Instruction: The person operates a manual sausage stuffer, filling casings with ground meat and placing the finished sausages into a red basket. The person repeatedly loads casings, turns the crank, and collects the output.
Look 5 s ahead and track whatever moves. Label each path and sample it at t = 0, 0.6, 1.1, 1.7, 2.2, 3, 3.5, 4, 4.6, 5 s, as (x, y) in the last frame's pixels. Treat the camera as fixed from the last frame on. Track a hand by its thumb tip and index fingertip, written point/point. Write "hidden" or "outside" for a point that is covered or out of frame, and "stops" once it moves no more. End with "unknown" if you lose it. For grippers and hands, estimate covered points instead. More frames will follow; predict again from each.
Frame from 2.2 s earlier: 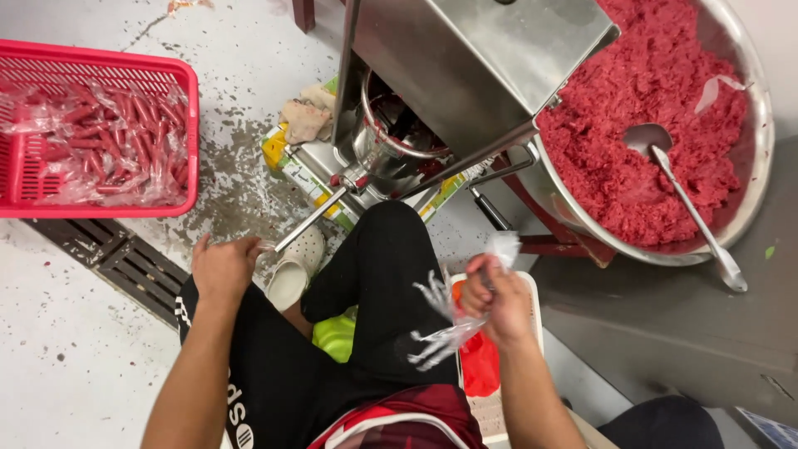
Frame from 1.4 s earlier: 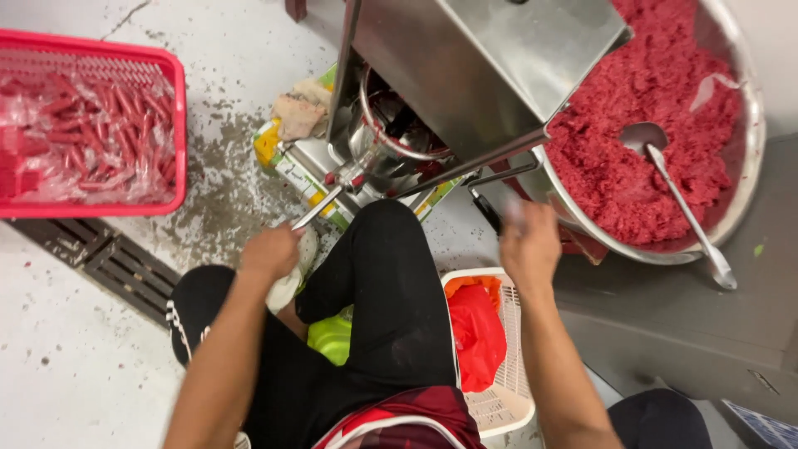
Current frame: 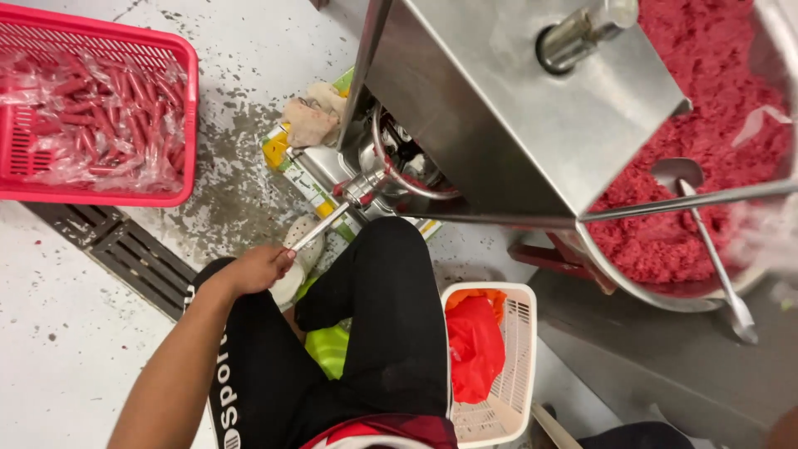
metal crank with black grip: hidden (480, 249) (480, 249) (480, 249) (480, 249) (468, 272) (602, 350) (711, 147) (644, 150) (505, 325)
bunch of clear plastic casings: hidden (433, 351) (365, 390) (499, 347) (521, 324) (458, 313) (663, 413) (775, 165) (677, 186) (514, 382)
clear plastic sausage casing: hidden hidden hidden (253, 274) (264, 270) (281, 263) (334, 216) (312, 234) (294, 251) (226, 244)
left hand: (295, 254)/(285, 274) (229, 225)/(202, 214) (361, 343)/(364, 328) (250, 273)/(246, 267) (261, 275)/(256, 262) (287, 245)/(289, 278) (338, 215)/(333, 203) (312, 231)/(305, 252) (296, 253)/(281, 273) (192, 234)/(203, 232)

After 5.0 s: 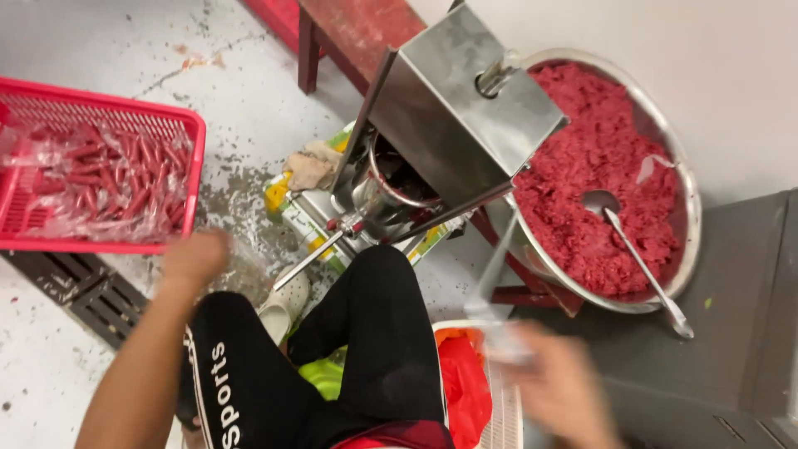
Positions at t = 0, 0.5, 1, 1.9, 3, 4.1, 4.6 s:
metal crank with black grip: (489, 281) (456, 245) (456, 245) (456, 245) (558, 182) (553, 264) (443, 276)
bunch of clear plastic casings: (501, 339) (409, 364) (372, 358) (491, 316) (587, 181) (599, 307) (407, 357)
clear plastic sausage casing: hidden hidden hidden (252, 285) (315, 258) (246, 282) hidden
left hand: (212, 247)/(218, 250) (367, 327)/(378, 316) (351, 323)/(361, 315) (250, 289)/(246, 283) (313, 261)/(312, 274) (223, 283)/(229, 291) (338, 299)/(348, 293)
right hand: (499, 371)/(486, 343) (406, 341)/(398, 342) (373, 329)/(358, 340) (506, 289)/(487, 285) (594, 189)/(609, 187) (605, 355)/(588, 337) (423, 323)/(409, 323)

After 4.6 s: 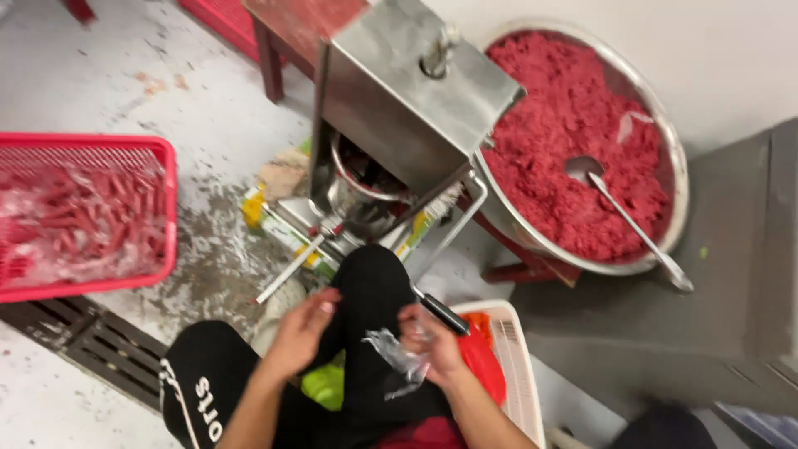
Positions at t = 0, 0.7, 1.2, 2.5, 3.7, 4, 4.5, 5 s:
metal crank with black grip: (428, 264) (428, 264) (428, 264) (574, 265) (448, 249) (540, 155) (442, 269) (488, 282)
bunch of clear plastic casings: (405, 353) (358, 356) (431, 335) (652, 347) (453, 299) (577, 171) (447, 375) (372, 398)
clear plastic sausage casing: hidden hidden (240, 311) (279, 279) (298, 270) (272, 293) hidden hidden
left hand: (327, 305)/(338, 298) (340, 339)/(344, 366) (238, 311)/(229, 308) (273, 286)/(265, 294) (298, 266)/(302, 287) (276, 293)/(258, 310) (319, 309)/(298, 281) (364, 344)/(372, 333)
right hand: (417, 317)/(403, 318) (350, 343)/(331, 345) (443, 288)/(433, 293) (648, 297)/(632, 308) (449, 298)/(458, 309) (582, 165)/(583, 156) (498, 346)/(454, 316) (358, 348)/(360, 371)

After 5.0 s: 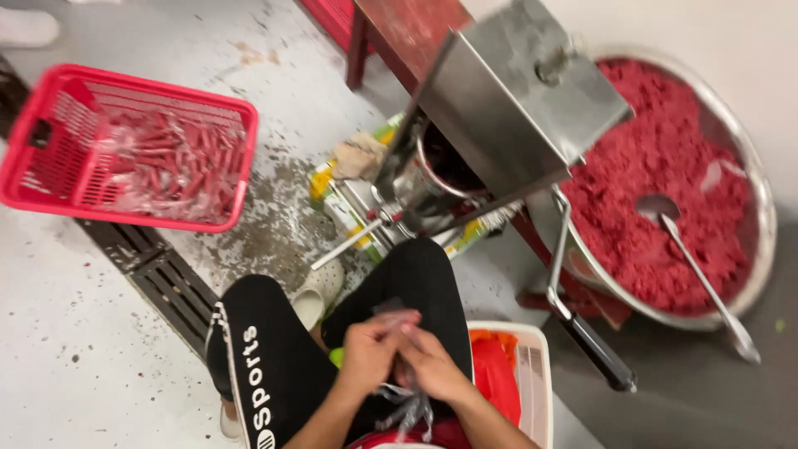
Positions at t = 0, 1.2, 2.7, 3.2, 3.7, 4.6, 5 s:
metal crank with black grip: (555, 287) (555, 287) (544, 297) (667, 148) (497, 283) (485, 255) (516, 225)
bunch of clear plastic casings: (403, 380) (401, 349) (593, 395) (735, 174) (635, 245) (485, 349) (422, 344)
clear plastic sausage casing: hidden (368, 333) (309, 270) (347, 244) (353, 243) (288, 249) hidden
left hand: (407, 327)/(416, 319) (359, 315)/(363, 312) (315, 275)/(309, 264) (332, 252)/(335, 249) (341, 255)/(351, 261) (264, 242)/(266, 239) (405, 316)/(412, 286)
right hand: (397, 331)/(394, 354) (404, 319)/(383, 327) (560, 425)/(614, 381) (712, 151)/(724, 164) (495, 352)/(506, 377) (491, 293)/(498, 287) (428, 307)/(415, 309)

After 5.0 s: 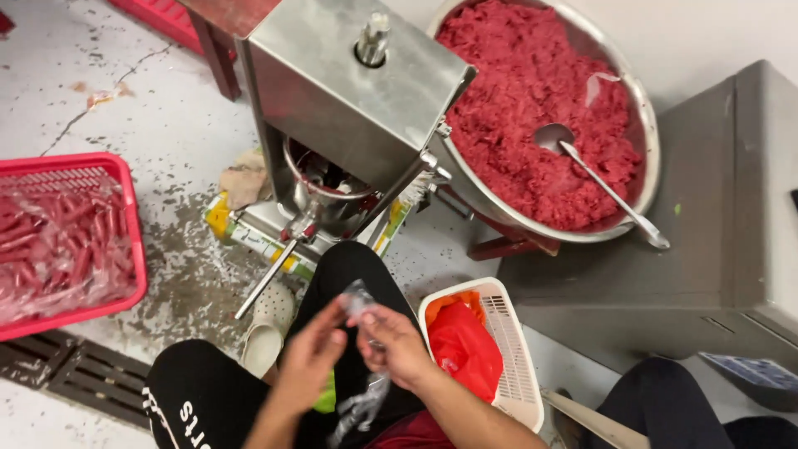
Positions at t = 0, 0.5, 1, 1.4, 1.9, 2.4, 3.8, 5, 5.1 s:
metal crank with black grip: (443, 193) (443, 193) (443, 193) (443, 193) (443, 193) (425, 203) (570, 205) (411, 215) (411, 215)
bunch of clear plastic casings: (369, 355) (352, 375) (343, 371) (382, 353) (477, 281) (434, 223) (630, 230) (350, 375) (351, 377)
clear plastic sausage casing: hidden hidden hidden (274, 374) (220, 327) (282, 264) (258, 302) hidden hidden
left hand: (343, 335)/(343, 300) (333, 333)/(333, 320) (319, 342)/(320, 320) (256, 334)/(259, 338) (216, 329)/(210, 323) (289, 269)/(279, 268) (256, 302)/(256, 323) (325, 333)/(347, 323) (314, 333)/(330, 327)
right hand: (364, 317)/(353, 323) (330, 345)/(316, 348) (332, 340)/(317, 353) (384, 308)/(359, 322) (492, 255)/(463, 259) (432, 235)/(438, 225) (624, 250)/(633, 179) (330, 371)/(336, 370) (329, 372)/(330, 378)

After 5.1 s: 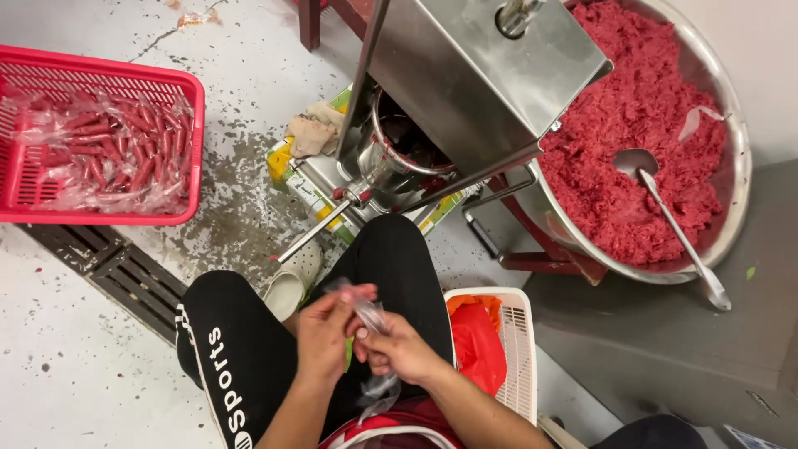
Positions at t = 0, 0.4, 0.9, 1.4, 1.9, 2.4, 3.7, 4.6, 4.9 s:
metal crank with black grip: (473, 208) (473, 208) (473, 208) (473, 208) (473, 208) (473, 208) (687, 141) (486, 260) (472, 223)
bunch of clear plastic casings: (377, 343) (363, 335) (417, 307) (435, 308) (429, 304) (431, 299) (774, 199) hidden hidden
clear plastic sausage casing: hidden (334, 286) (253, 273) (260, 263) (259, 264) (267, 264) (324, 226) (221, 225) hidden
left hand: (352, 292)/(367, 290) (335, 296)/(354, 285) (256, 253)/(246, 250) (259, 263)/(246, 258) (261, 264)/(250, 261) (268, 268)/(263, 259) (325, 227)/(314, 243) (226, 228)/(207, 223) (316, 259)/(297, 224)
right hand: (356, 333)/(356, 338) (361, 319)/(346, 346) (423, 292)/(398, 301) (438, 292)/(414, 298) (435, 279)/(412, 288) (435, 275)/(413, 284) (765, 149)/(741, 148) (465, 336)/(455, 319) (489, 288)/(483, 280)

